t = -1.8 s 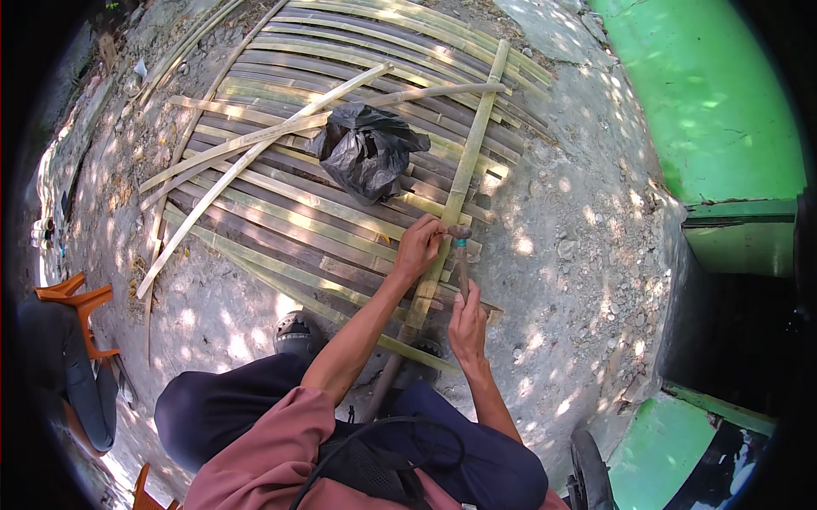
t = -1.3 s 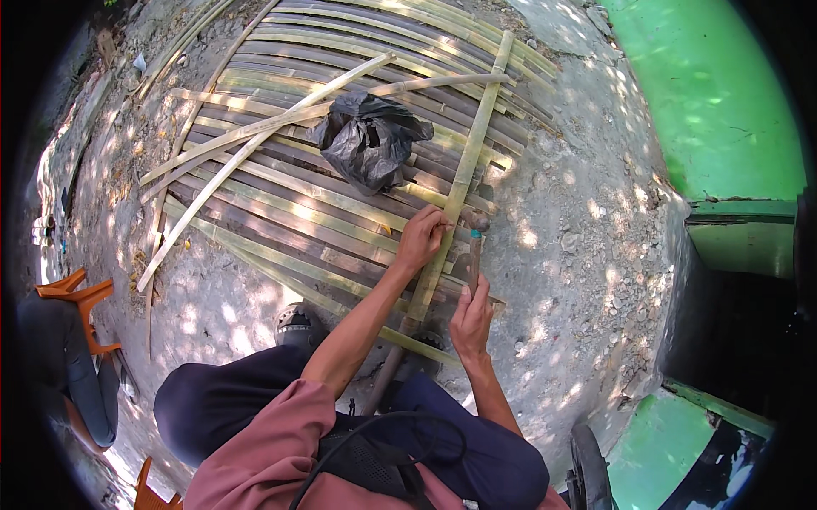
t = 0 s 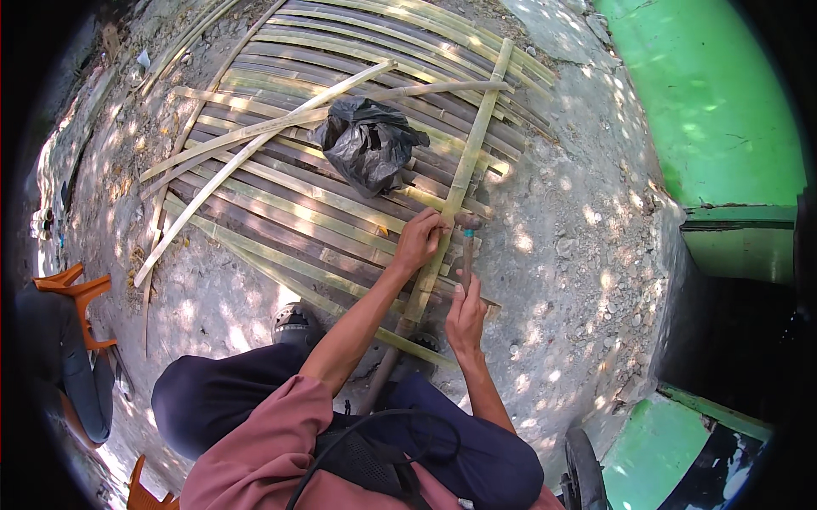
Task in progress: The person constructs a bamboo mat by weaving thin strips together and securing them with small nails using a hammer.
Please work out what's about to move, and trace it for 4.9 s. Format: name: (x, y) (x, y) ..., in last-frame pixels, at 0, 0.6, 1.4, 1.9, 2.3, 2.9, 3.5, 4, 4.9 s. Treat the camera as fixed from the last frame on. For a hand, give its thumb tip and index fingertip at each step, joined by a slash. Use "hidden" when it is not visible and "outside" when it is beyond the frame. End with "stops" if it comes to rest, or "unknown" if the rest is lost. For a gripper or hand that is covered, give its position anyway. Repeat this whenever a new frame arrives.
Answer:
hammer with teal-banded wooden handle: (467, 259) (454, 258) (478, 262) (481, 260) (468, 256) (474, 257) (464, 258) (486, 262) (459, 260)
left hand: (439, 228)/(442, 226) (439, 227)/(441, 224) (438, 227)/(440, 224) (443, 232)/(443, 219) (443, 254)/(421, 219) stops

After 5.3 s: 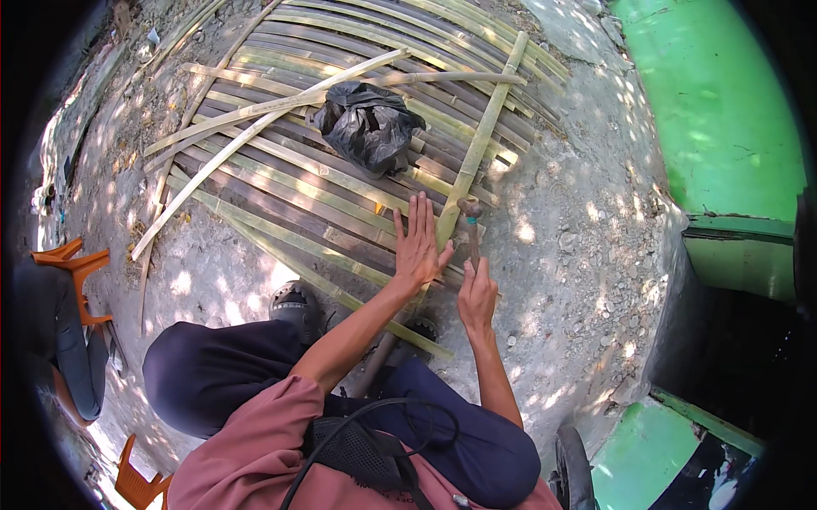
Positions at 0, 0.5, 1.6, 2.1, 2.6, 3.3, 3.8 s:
hammer with teal-banded wooden handle: (474, 240) (506, 244) (455, 243) (468, 245) (477, 237) (468, 209) (460, 218)
right hand: (468, 266)/(470, 264) (489, 260)/(489, 260) (458, 264)/(461, 262) (467, 260)/(469, 263) (478, 258)/(480, 249) (475, 241)/(481, 211) (469, 250)/(475, 218)

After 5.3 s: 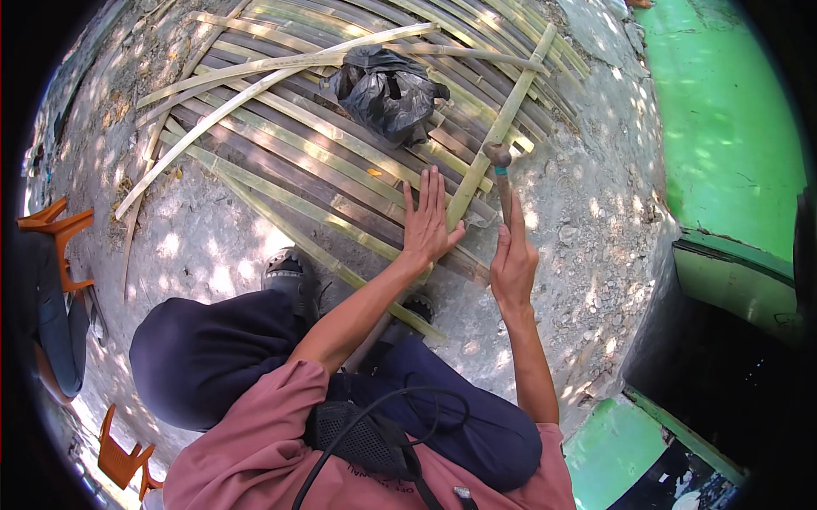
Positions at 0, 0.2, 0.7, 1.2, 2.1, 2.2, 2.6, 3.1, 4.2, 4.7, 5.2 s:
hammer with teal-banded wooden handle: (504, 195) (500, 221) (496, 217) (492, 211) (491, 221) (495, 221) (485, 220) (490, 219) (502, 279) (495, 297) (503, 290)
left hand: (460, 224)/(437, 175) (463, 224)/(441, 173) (449, 219)/(440, 175) (446, 217)/(436, 175) (449, 222)/(440, 180) (446, 218)/(438, 176) (444, 215)/(439, 175) (440, 215)/(436, 178) (452, 224)/(467, 193) (455, 226)/(467, 196) (444, 174)/(455, 159)
right hand: (500, 227)/(512, 194) (499, 243)/(509, 220) (497, 238)/(496, 239) (494, 237)/(497, 237) (494, 241)/(496, 243) (496, 239)/(498, 241) (486, 241)/(490, 241) (484, 240)/(489, 242) (493, 284)/(482, 287) (487, 307)/(476, 309) (489, 295)/(483, 300)

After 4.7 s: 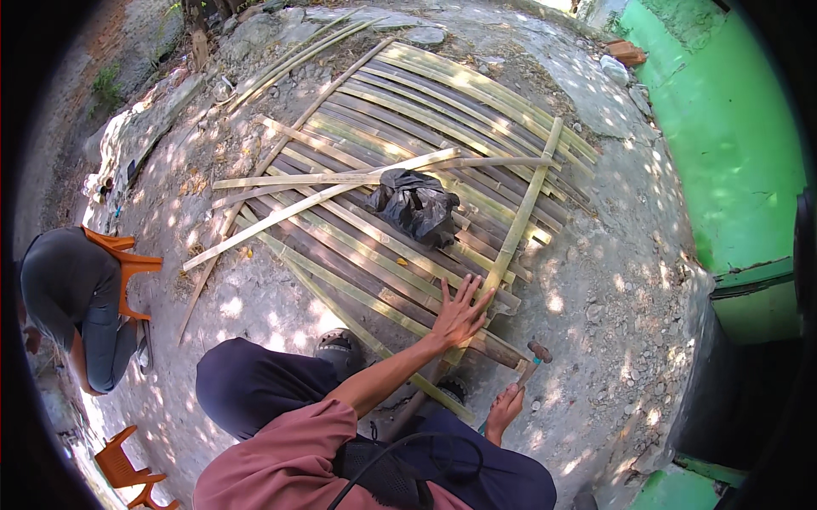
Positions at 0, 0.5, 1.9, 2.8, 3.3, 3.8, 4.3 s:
hammer with teal-banded wooden handle: (525, 376) (533, 370) (541, 365) (536, 358) stops
left hand: (486, 315)/(494, 288) (469, 267)/(477, 254) (473, 318)/(477, 293) (466, 243)/(468, 231) (417, 188)/(419, 180) (419, 201)/(420, 189) (423, 211)/(430, 205)
right hand: (518, 385)/(508, 389) (520, 375)/(515, 381) (517, 354)/(529, 362) (525, 353)/(527, 362) stops

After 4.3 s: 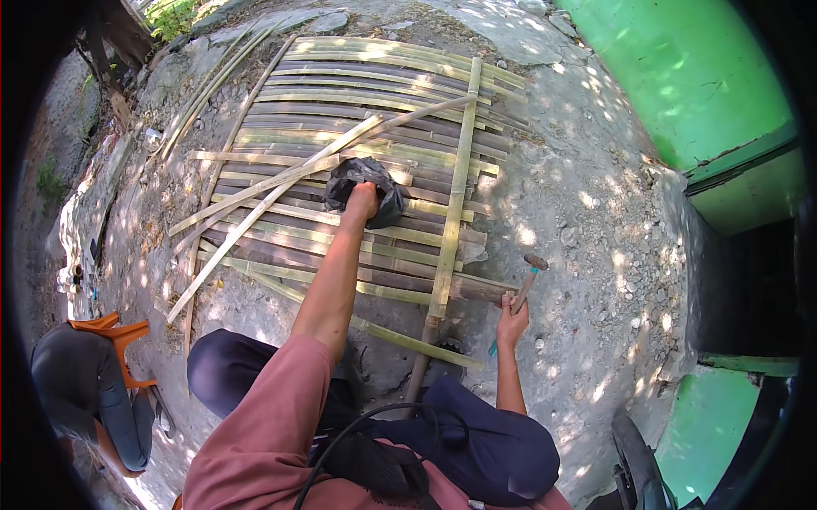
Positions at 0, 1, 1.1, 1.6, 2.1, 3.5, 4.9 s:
hammer with teal-banded wooden handle: (521, 297) (521, 297) (524, 297) (524, 296) (517, 292) (497, 244) (479, 226)
small metal nail: hidden hidden hidden hidden hidden (463, 260) (449, 245)
left hand: (370, 190)/(375, 183) (364, 183)/(367, 187) (363, 187)/(363, 186) (365, 189)/(359, 183) (348, 187)/(348, 174) (457, 258)/(460, 258) (449, 254)/(444, 241)
right hand: (507, 295)/(512, 303) (509, 295)/(514, 303) (508, 296)/(513, 303) (507, 296)/(511, 302) (506, 296)/(511, 303) (468, 255)/(481, 258) (461, 243)/(471, 241)

